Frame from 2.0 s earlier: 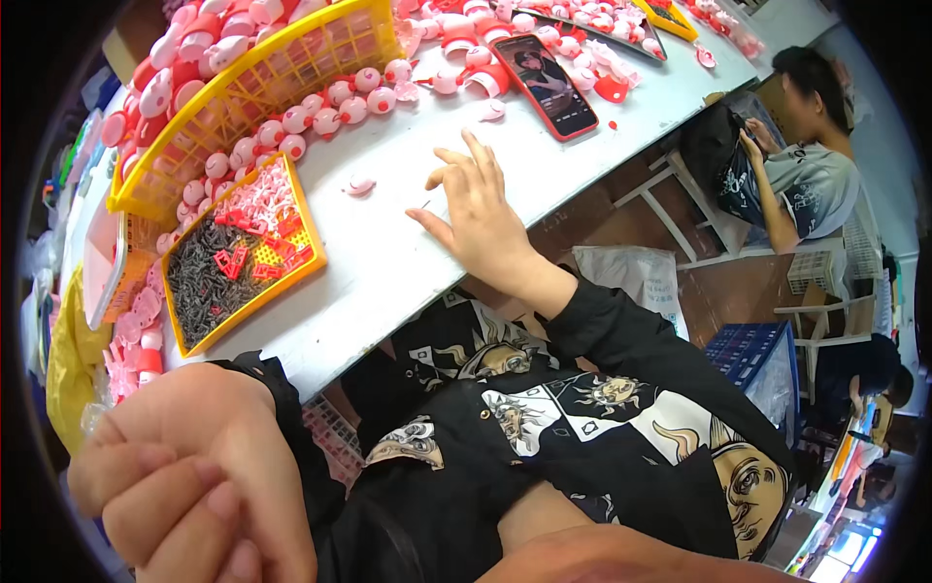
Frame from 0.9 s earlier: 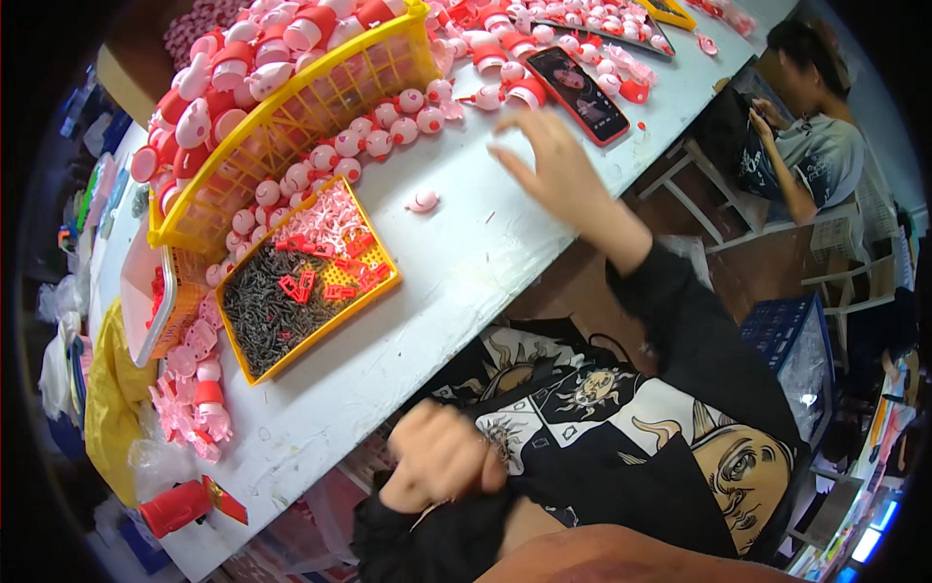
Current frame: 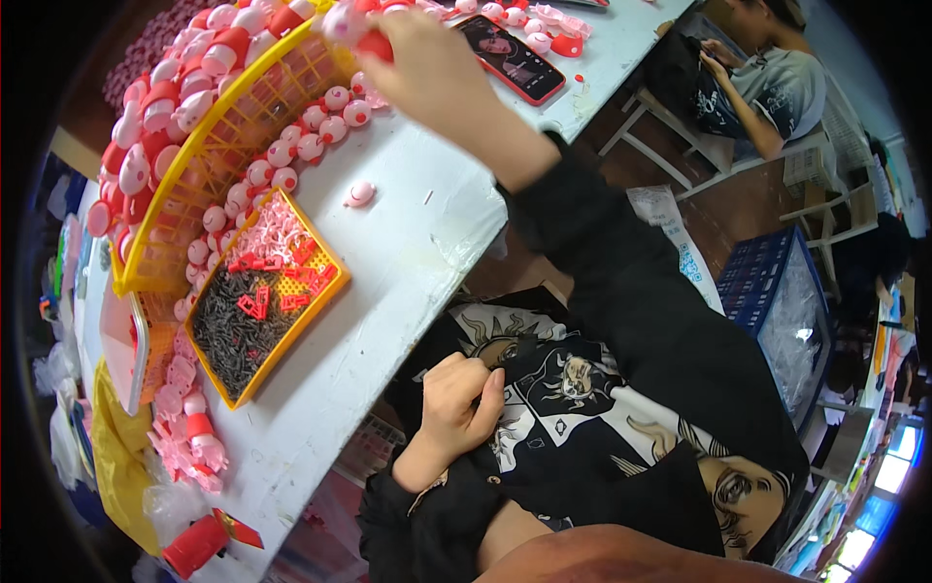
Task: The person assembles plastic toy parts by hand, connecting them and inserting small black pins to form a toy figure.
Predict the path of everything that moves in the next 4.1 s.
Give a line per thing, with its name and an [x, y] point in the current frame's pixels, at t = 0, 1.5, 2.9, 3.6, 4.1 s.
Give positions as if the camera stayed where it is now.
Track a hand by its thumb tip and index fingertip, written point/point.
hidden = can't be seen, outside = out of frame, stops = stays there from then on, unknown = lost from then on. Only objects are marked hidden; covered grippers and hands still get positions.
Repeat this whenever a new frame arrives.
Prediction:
pink rabbit-shaped toy shell: [361, 35] [357, 217] [367, 210] [352, 248] [361, 241]
small red plastic lever: hidden hidden hidden [274, 279] [344, 264]
left hand: [501, 371]/[480, 395] [283, 278]/[264, 258] [279, 270]/[270, 253] [258, 279]/[258, 258] [330, 283]/[330, 243]
right hand: [363, 59]/[360, 30] [386, 221]/[355, 207] [395, 197]/[356, 200] [385, 235]/[348, 232] [395, 223]/[352, 229]

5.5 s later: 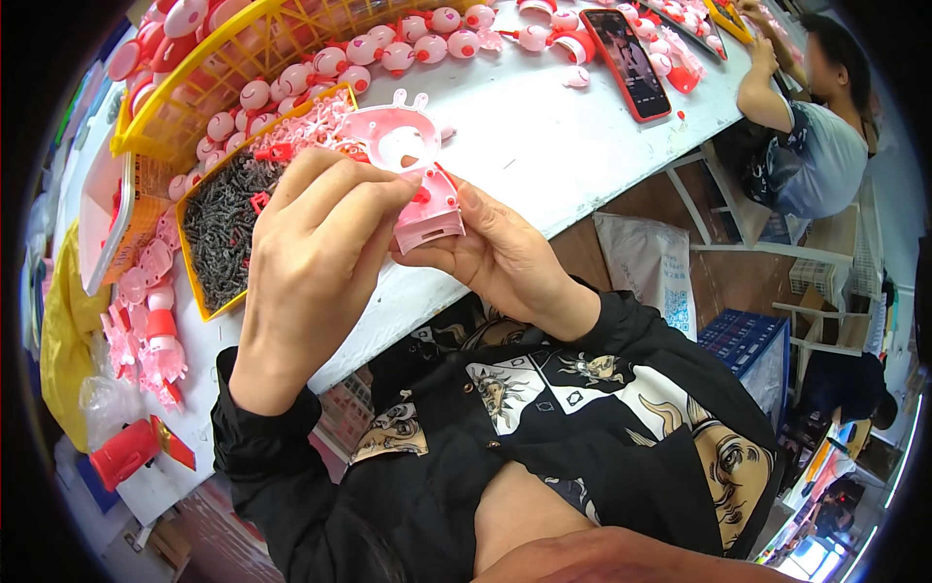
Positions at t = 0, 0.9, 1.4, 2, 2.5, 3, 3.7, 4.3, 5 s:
pink rabbit-shaped toy shell: [422, 187] [426, 185] [435, 178] [439, 174] [427, 175] stops
left hand: [383, 213]/[399, 182] [403, 230]/[425, 199] [401, 214]/[425, 186] [407, 208]/[423, 181] [400, 203]/[404, 178] [394, 207]/[394, 186] [399, 205]/[396, 185] stops

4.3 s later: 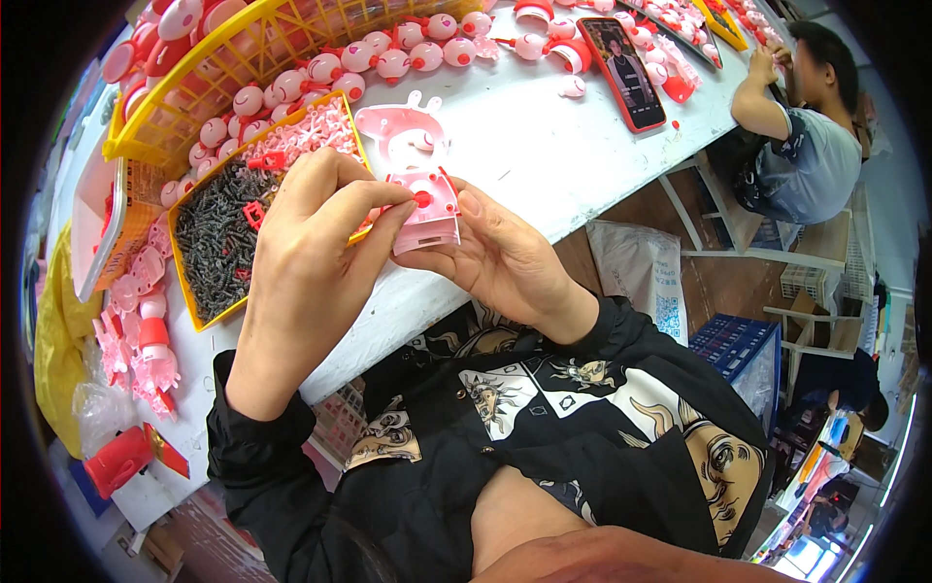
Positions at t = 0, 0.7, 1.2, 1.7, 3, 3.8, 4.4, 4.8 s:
pink rabbit-shaped toy shell: [420, 186] [421, 186] [421, 185] hidden [423, 188] [423, 188] [395, 200] [395, 203]
small red plastic lever: [422, 198] [423, 200] [423, 200] [424, 200] [427, 200] [426, 202] [397, 213] [394, 216]
thin pink toy arm: hidden hidden hidden hidden hidden hidden [325, 148] [388, 169]
left hand: [395, 218]/[392, 196] [397, 215]/[393, 196] [398, 213]/[394, 195] [399, 212]/[394, 197] [291, 205]/[289, 189] [314, 151]/[315, 132] [319, 164]/[325, 125] [369, 202]/[374, 171]

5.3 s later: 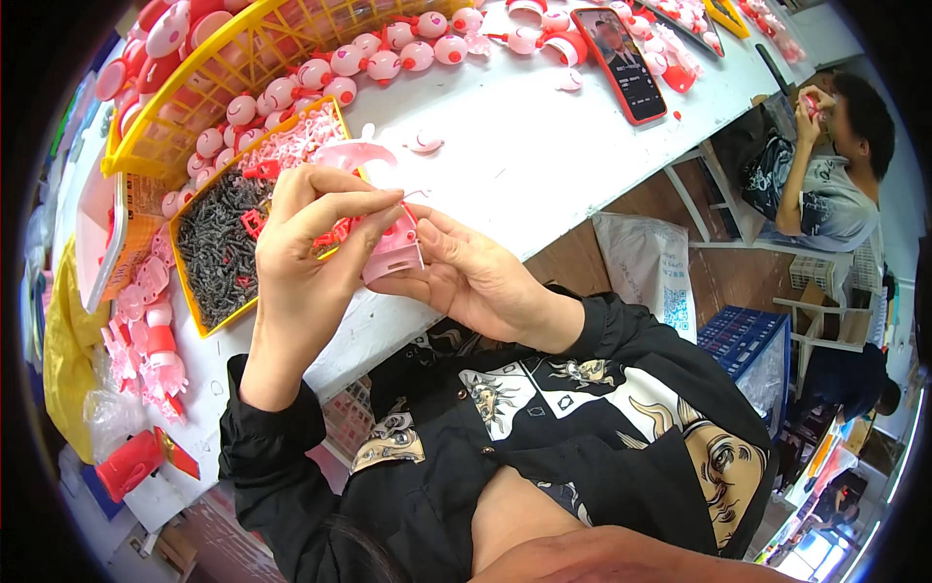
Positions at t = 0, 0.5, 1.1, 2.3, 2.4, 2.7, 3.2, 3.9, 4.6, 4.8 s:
pink rabbit-shaped toy shell: [393, 229] [394, 228] [394, 224] [399, 198] [399, 198] [395, 204] [395, 206] [406, 191] [408, 188] [427, 169]
small red plastic lever: [390, 229] [392, 230] hidden [403, 210] [403, 211] [398, 217] [399, 219] [409, 204] [410, 201] [430, 182]
thin pink toy arm: [412, 195] [414, 196] [413, 200] [427, 185] [427, 185] [420, 190] [421, 193] [432, 180] [440, 176] [458, 161]
thin pink toy arm: hidden hidden hidden hidden hidden [325, 163] [330, 164] [378, 188] [365, 188] [391, 167]
left hand: [385, 219]/[392, 193] [381, 220]/[388, 193] [375, 223]/[376, 193] [322, 180]/[317, 158] [319, 177]/[315, 156] [319, 175]/[312, 164] [322, 174]/[313, 162] [358, 195]/[360, 184] [334, 188]/[349, 179] [279, 191]/[284, 181]
right hand: [429, 215]/[377, 204] [429, 215]/[381, 208] [431, 217]/[388, 207] [444, 205]/[411, 193] [442, 205]/[410, 193] [437, 211]/[406, 199] [439, 210]/[402, 199] [456, 193]/[407, 183] [456, 196]/[412, 180] [478, 177]/[428, 163]

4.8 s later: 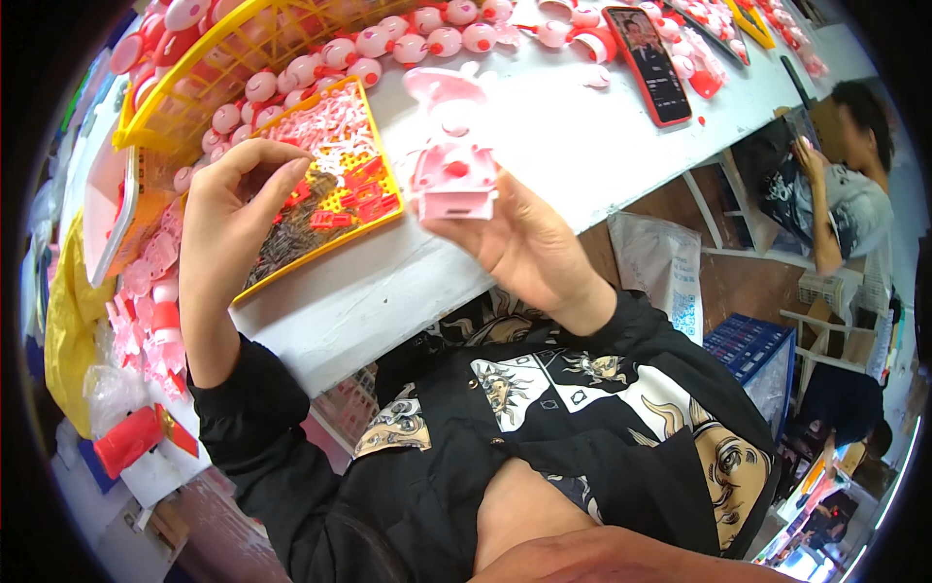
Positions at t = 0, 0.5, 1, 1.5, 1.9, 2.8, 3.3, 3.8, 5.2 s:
pink rabbit-shaped toy shell: [454, 156] [462, 156] [410, 209] [471, 186] [465, 208] [469, 186] [447, 199] [450, 189] [445, 205]
small red plastic lever: [456, 169] [464, 168] [416, 219] [474, 197] [468, 222] [473, 197] [451, 212] [453, 201] [445, 208]
thin pink toy arm: [486, 150] [495, 147] [438, 195] [502, 180] [495, 202] [500, 178] [481, 190] [484, 179] [474, 187]
thin pink toy arm: [418, 152] [431, 147] [374, 207] [428, 177] [422, 208] [431, 180] [411, 197] [412, 187] [405, 199]
round pink toy head with red stem: [411, 48] [411, 48] [411, 48] [411, 48] [429, 41] [367, 8] [336, 95] [382, 119] [420, 150]
left hand: [300, 169]/[305, 159] [317, 188]/[317, 175] [271, 136]/[262, 114] [399, 97]/[414, 63] [430, 61]/[452, 30] [335, 21]/outside [320, 117]/[344, 54] [373, 148]/[367, 78] [410, 180]/[411, 114]
right hand: [506, 167]/[455, 149] [514, 166]/[462, 151] [459, 222]/[414, 195] [510, 212]/[457, 181] [510, 227]/[469, 204] [516, 206]/[467, 178] [492, 215]/[452, 189] [497, 196]/[449, 181] [493, 207]/[443, 184]

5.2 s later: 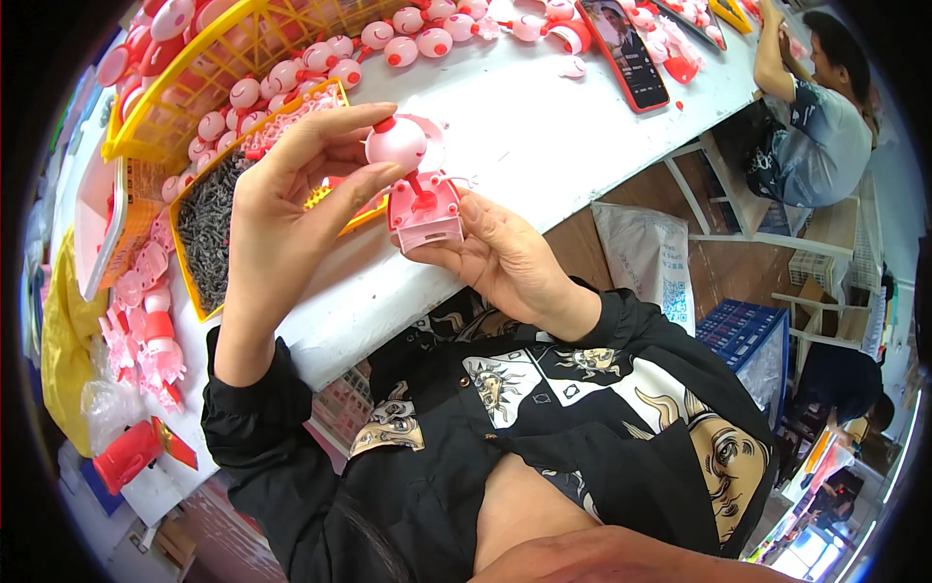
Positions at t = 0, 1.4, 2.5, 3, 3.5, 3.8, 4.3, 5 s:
pink rabbit-shaped toy shell: [425, 198] [433, 201] [430, 183] [437, 184] [437, 164] [435, 173] [431, 175] hidden
small red plastic lever: [425, 201] [435, 207] [430, 189] [435, 182] [439, 175] [438, 182] [434, 183] hidden
thin pink toy arm: [453, 179] [457, 181] [456, 165] [459, 162] [464, 152] [465, 158] [461, 159] hidden
thin pink toy arm: [386, 195] hidden hidden hidden [407, 160] [403, 168] [400, 171] hidden
round pink toy head with red stem: [396, 143] [418, 150] [425, 135] [426, 132] [435, 125] [429, 134] [427, 136] hidden
left hand: [389, 173]/[387, 109] [400, 184]/[401, 136] [407, 203]/[404, 186] [403, 192]/[411, 173] [252, 178]/[249, 175] [299, 177]/[297, 169] [307, 182]/[303, 171] [319, 207]/[317, 196]
right hand: [473, 197]/[422, 179] [481, 200]/[430, 182] [466, 188]/[442, 174] [472, 183]/[441, 170] [487, 168]/[436, 157] [482, 178]/[434, 164] [479, 179]/[430, 165] unknown

